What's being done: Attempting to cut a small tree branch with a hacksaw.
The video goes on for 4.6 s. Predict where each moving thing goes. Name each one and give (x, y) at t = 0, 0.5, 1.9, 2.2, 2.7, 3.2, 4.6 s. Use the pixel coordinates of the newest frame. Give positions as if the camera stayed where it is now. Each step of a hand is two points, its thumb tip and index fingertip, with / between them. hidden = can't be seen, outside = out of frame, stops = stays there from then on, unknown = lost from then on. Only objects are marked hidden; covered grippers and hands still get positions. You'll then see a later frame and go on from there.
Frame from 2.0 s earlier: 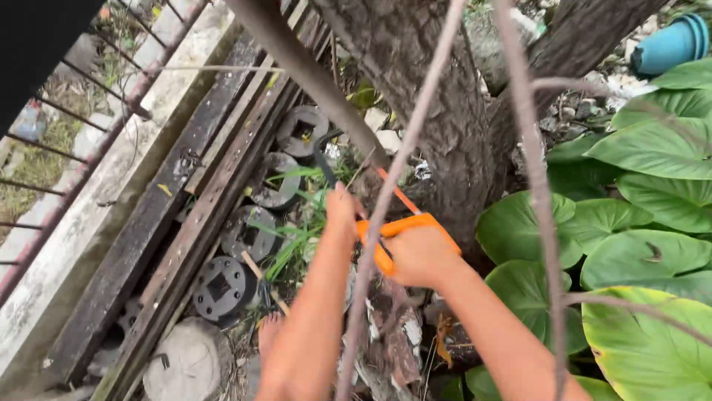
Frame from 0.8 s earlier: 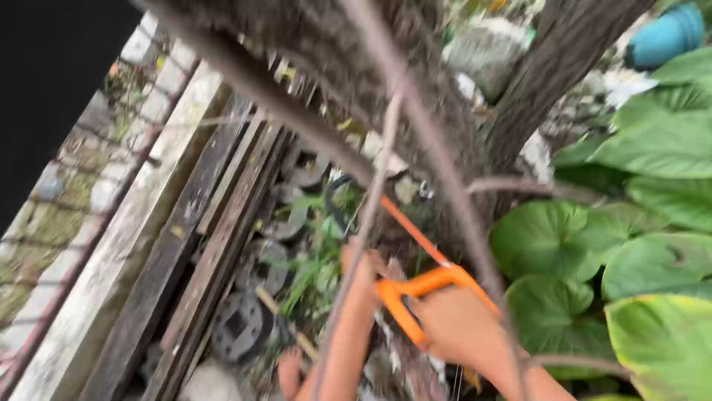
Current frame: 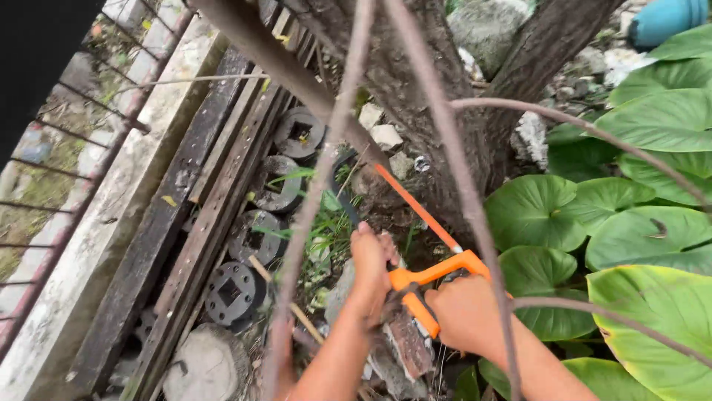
hacksaw frame with orange handle: (394, 273) (395, 274) (366, 225) (379, 272) (384, 256) (378, 242) (394, 276)
left hand: (361, 229)/(368, 239) (357, 219)/(368, 235) (346, 195)/(352, 209) (348, 221)/(361, 234) (355, 212)/(365, 224) (348, 208)/(358, 223) (364, 232)/(375, 247)
right hand: (426, 315)/(419, 298) (425, 310)/(430, 303) (394, 274)/(384, 264) (408, 290)/(396, 275) (416, 299)/(409, 285) (418, 292)/(425, 291) (447, 327)/(448, 320)

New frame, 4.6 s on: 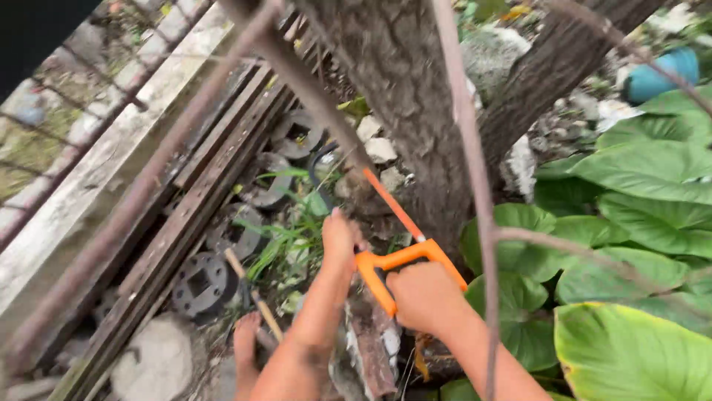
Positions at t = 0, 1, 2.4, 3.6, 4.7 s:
hacksaw frame with orange handle: (360, 255) (377, 277) (356, 285) (306, 343) outside
orange hacksaw blade: (385, 196) (397, 214) (369, 186) (369, 186) (364, 196)
left hand: (337, 212)/(347, 227) (342, 223)/(355, 232) (336, 240)/(346, 247) (250, 274)/(264, 278) (211, 344)/(220, 348)
right hand: (404, 305)/(406, 299) (403, 303)/(401, 292) (397, 336)/(391, 313) (351, 351)/(364, 324) (361, 212)/(354, 215)

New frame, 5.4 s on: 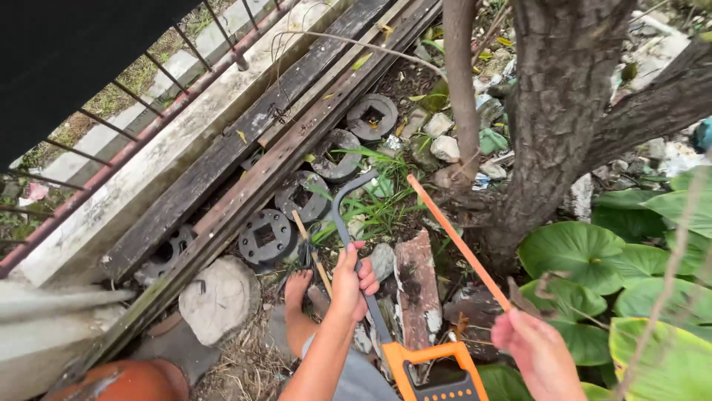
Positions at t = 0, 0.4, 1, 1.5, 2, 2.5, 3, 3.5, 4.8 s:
hacksaw frame with orange handle: (382, 330) (415, 372) (399, 359) (402, 368) (390, 377) (382, 391) outside (376, 383) (393, 391)
orange hacksaw blade: (459, 243) (472, 275) (426, 277) (411, 292) (392, 296) (441, 291) (429, 303) (421, 292) (433, 298)
left hand: (349, 247)/(362, 247) (369, 280)/(383, 287) (383, 273)/(381, 279) (405, 289)/(387, 286) (389, 297)/(369, 295) (344, 286)/(362, 310) (350, 292)/(365, 317) (351, 286)/(345, 272) (420, 212)/(417, 216)
right hand: (516, 316)/(501, 315) (517, 362)/(498, 360) (474, 360)/(460, 361) (444, 375)/(431, 369) (420, 386)/(418, 382) (445, 365)/(441, 367) (451, 383)/(450, 382) (445, 383)/(443, 388) (454, 397)/(453, 395)

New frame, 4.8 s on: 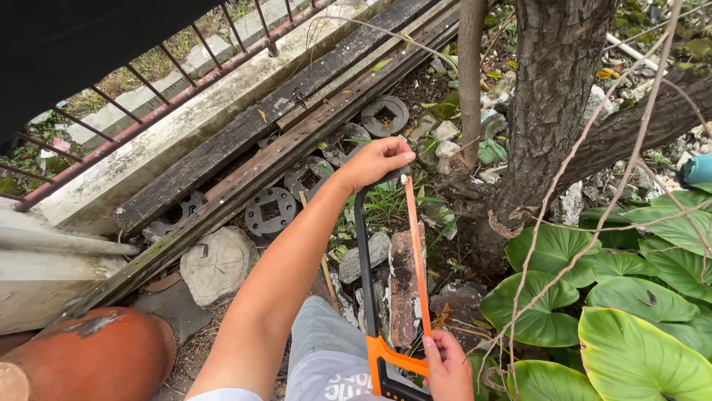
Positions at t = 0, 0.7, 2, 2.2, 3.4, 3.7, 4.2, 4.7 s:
hacksaw frame with orange handle: (370, 321) (363, 329) (361, 328) (360, 330) (364, 328) (363, 327) (370, 319) (388, 308)
orange hacksaw blade: (417, 254) (406, 261) (402, 263) (400, 263) (407, 260) (410, 259) (420, 263) (428, 303)
left hand: (413, 157)/(410, 163) (391, 170)/(396, 168) (388, 173)/(391, 178) (386, 171)/(388, 179) (400, 171)/(389, 176) (415, 170)/(390, 181) (408, 177)/(387, 175) (411, 326)/(406, 325)

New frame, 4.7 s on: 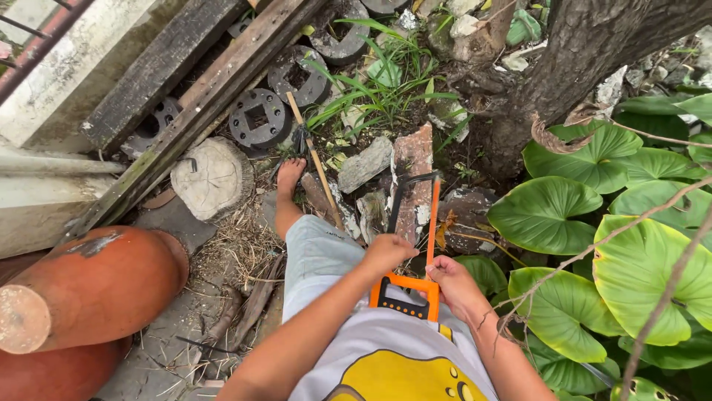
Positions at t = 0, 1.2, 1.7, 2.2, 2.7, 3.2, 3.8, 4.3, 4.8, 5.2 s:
hacksaw frame with orange handle: (390, 231) (368, 248) (367, 247) (366, 254) (388, 270) (388, 258) (421, 231) (403, 202) (419, 192) (400, 245)
orange hacksaw blade: (433, 225) (415, 214) (413, 203) (411, 233) (404, 234) hidden hidden hidden (450, 198) (497, 211)
left hand: (415, 248)/(409, 247) (425, 272)/(412, 277) (422, 274)/(417, 277) (427, 278)/(427, 286) (397, 240)/(402, 246) (375, 220)/(402, 220) (424, 190)/(430, 144) (403, 238)/(424, 190) (376, 244)/(435, 201) (376, 201)/(380, 170)
right hand: (428, 264)/(428, 269) (423, 261)/(423, 262) (420, 261)/(423, 263) (426, 271)/(426, 273) (417, 273)/(418, 258) (440, 249)/(434, 247) (454, 215)/(451, 211) (430, 219)/(436, 212) (445, 217)/(447, 190) (435, 198)/(429, 191)

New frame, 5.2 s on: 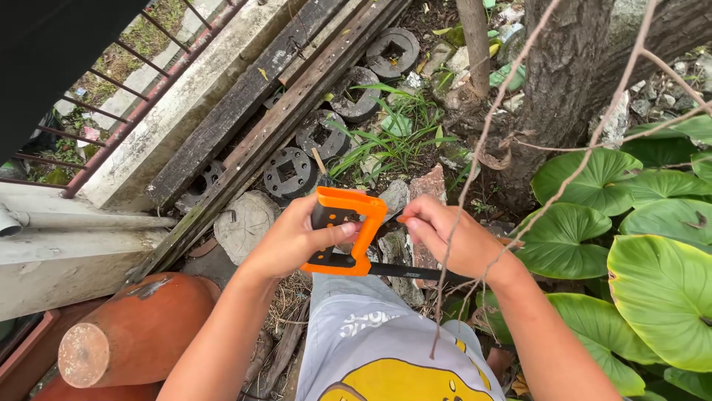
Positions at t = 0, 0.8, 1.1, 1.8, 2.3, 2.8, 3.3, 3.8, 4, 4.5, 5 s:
hacksaw frame with orange handle: (380, 268) (394, 288) (408, 307) (413, 318) (418, 330) (412, 350) (407, 340) (400, 327) (394, 328) (380, 328) (381, 328)
orange hacksaw blade: (473, 234) (466, 239) (477, 246) (490, 243) (498, 260) (474, 282) (480, 278) (472, 280) (458, 270) (430, 281) (434, 279)
left hand: (354, 229)/(361, 203) (352, 237)/(358, 211) (360, 248)/(365, 218) (353, 253)/(357, 229) (356, 262)/(365, 240) (344, 285)/(350, 264) (327, 289)/(371, 271) (372, 300)/(365, 296) (358, 295)/(350, 294) (328, 290)/(322, 291) (334, 275)/(322, 281)
right hand: (414, 225)/(410, 219) (397, 228)/(397, 223) (411, 236)/(407, 234) (425, 242)/(421, 227) (419, 257)/(400, 234) (402, 279)/(392, 267) (388, 282)/(380, 274) (380, 299)/(376, 292) (390, 286)/(392, 266) (556, 285)/(572, 244) (540, 290)/(571, 271)

